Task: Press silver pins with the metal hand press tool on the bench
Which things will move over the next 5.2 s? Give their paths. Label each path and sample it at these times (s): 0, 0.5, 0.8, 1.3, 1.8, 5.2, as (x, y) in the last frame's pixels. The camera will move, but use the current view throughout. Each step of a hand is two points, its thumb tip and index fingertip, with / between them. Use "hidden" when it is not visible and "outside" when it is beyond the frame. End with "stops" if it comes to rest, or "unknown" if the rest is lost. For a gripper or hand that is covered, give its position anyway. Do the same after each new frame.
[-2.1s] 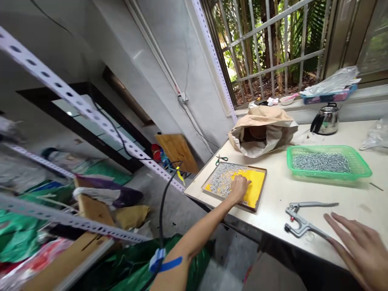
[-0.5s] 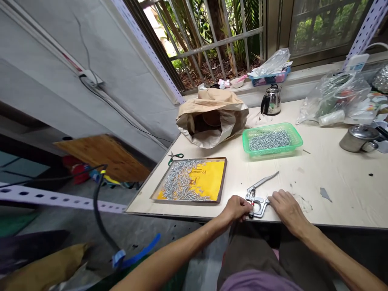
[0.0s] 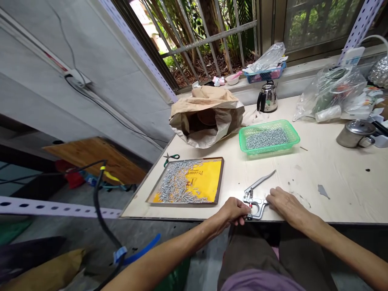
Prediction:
metal hand press tool: (259, 201) (260, 201) (261, 201) (261, 200) (273, 195) (263, 193)
left hand: (255, 210)/(247, 215) (253, 210)/(249, 215) (254, 210)/(250, 215) (260, 204)/(257, 193) (272, 201)/(269, 198) (218, 177)/(218, 179)
right hand: (272, 203)/(269, 204) (274, 204)/(264, 175) (277, 203)/(266, 180) (276, 202)/(272, 191) (279, 198)/(280, 199) (280, 199)/(274, 192)

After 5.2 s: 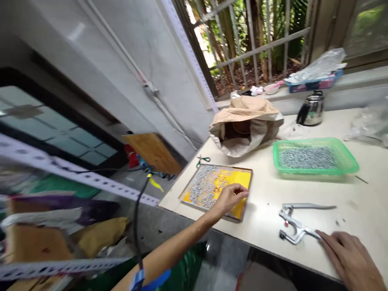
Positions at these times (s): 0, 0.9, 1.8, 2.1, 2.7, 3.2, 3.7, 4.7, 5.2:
metal hand press tool: (301, 226) (311, 237) (313, 240) (311, 241) (308, 240) (309, 241) (314, 240) (301, 226) (295, 243)
silver pin: (247, 193) (287, 235) (287, 240) (288, 245) (290, 249) (290, 249) hidden hidden hidden
left hand: (249, 194)/(248, 195) (291, 233)/(282, 237) (295, 244)/(279, 243) (295, 248)/(281, 246) (293, 249)/(281, 252) (295, 250)/(282, 251) (302, 247)/(298, 237) (332, 263)/(329, 237) outside/(340, 265)
right hand: (327, 245)/(317, 231) (333, 245)/(322, 242) (332, 245)/(324, 248) (326, 236)/(319, 236) (307, 212)/(307, 210) (317, 252)/(308, 210) (319, 249)/(319, 230) (327, 237)/(320, 214) (288, 229)/(288, 232)

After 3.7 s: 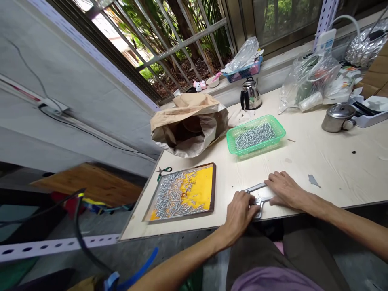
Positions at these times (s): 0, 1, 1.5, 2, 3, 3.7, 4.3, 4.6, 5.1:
metal hand press tool: (259, 196) (253, 191) (248, 205) (245, 201) (252, 201) (253, 204) (253, 203) stops
left hand: (258, 205)/(255, 200) (278, 206)/(274, 190) (293, 224)/(283, 204) (204, 195)/(203, 187) (246, 204)/(243, 211) (252, 211)/(244, 215) (252, 211)/(243, 216) (251, 211)/(242, 216) (255, 206)/(251, 197)
right hand: (270, 201)/(268, 188) (275, 190)/(269, 176) (247, 197)/(247, 200) (233, 155)/(235, 153) (273, 198)/(271, 206) (270, 200)/(271, 207) (272, 206)/(260, 176) (272, 206)/(257, 176) (272, 201)/(265, 188)

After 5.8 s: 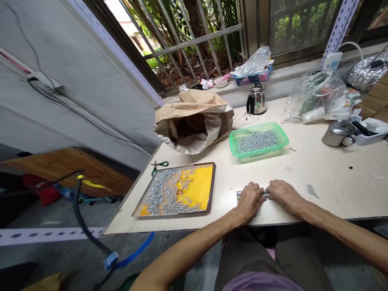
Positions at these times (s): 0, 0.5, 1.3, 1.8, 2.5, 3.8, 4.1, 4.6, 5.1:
metal hand press tool: (265, 194) (248, 200) (235, 204) (235, 204) (235, 204) (254, 200) (255, 200) (254, 204) (254, 205)
silver pin: hidden hidden hidden (192, 191) (187, 193) (242, 207) (243, 210) (244, 216) (244, 217)
left hand: (265, 196)/(263, 193) (280, 218)/(278, 201) (189, 197)/(188, 204) (190, 193)/(191, 195) (185, 194)/(188, 195) (246, 206)/(238, 212) (249, 210)/(240, 213) (249, 219)/(241, 219) (251, 217)/(240, 220)
right hand: (269, 194)/(268, 193) (265, 174)/(264, 178) (247, 147)/(244, 141) (213, 179)/(213, 183) (186, 188)/(186, 192) (275, 204)/(271, 210) (275, 205)/(269, 210) (268, 212)/(258, 187) (267, 210)/(259, 186)

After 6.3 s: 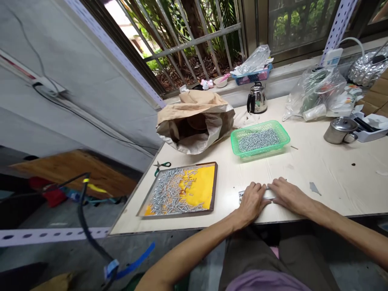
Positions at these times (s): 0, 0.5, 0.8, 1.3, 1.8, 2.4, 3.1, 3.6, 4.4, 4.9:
metal hand press tool: (266, 195) (252, 197) (249, 200) (247, 203) (250, 199) (254, 201) (255, 204) (255, 204) (256, 200) (264, 197)
silver pin: hidden hidden hidden hidden (221, 199) (244, 205) (245, 214) (245, 215) hidden hidden
left hand: (270, 199)/(267, 191) (283, 216)/(281, 201) (274, 238)/(273, 230) (201, 202)/(201, 204) (217, 199)/(220, 198) (249, 203)/(243, 206) (250, 213)/(243, 218) (251, 212)/(240, 221) (255, 208)/(253, 199) (267, 205)/(265, 187)
right hand: (274, 198)/(269, 190) (262, 177)/(261, 179) (239, 203)/(242, 209) (243, 150)/(241, 144) (263, 203)/(262, 204) (274, 200)/(269, 208) (269, 205)/(266, 205) (268, 210)/(257, 178) (266, 206)/(263, 189) (274, 202)/(265, 188)

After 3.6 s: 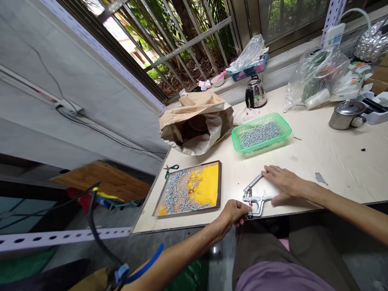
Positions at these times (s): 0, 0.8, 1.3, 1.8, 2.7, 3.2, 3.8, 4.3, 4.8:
metal hand press tool: (259, 198) (260, 194) (269, 190) (270, 185) (258, 181) (250, 192) (263, 193) stops
silver pin: hidden hidden hidden hidden hidden hidden (252, 195) (256, 203) (257, 206)
left hand: (256, 207)/(246, 215) (260, 202)/(258, 193) (273, 199)/(269, 181) (270, 186)/(269, 183) (249, 211)/(253, 209) (199, 191)/(201, 196) (253, 197)/(253, 200) (259, 201)/(253, 208) (261, 204)/(254, 211)
right hand: (273, 203)/(261, 173) (271, 200)/(267, 183) (279, 195)/(269, 181) (274, 184)/(272, 181) (239, 189)/(242, 194) (252, 157)/(253, 163) (283, 190)/(280, 198) (282, 192)/(279, 198) (277, 199)/(262, 172)

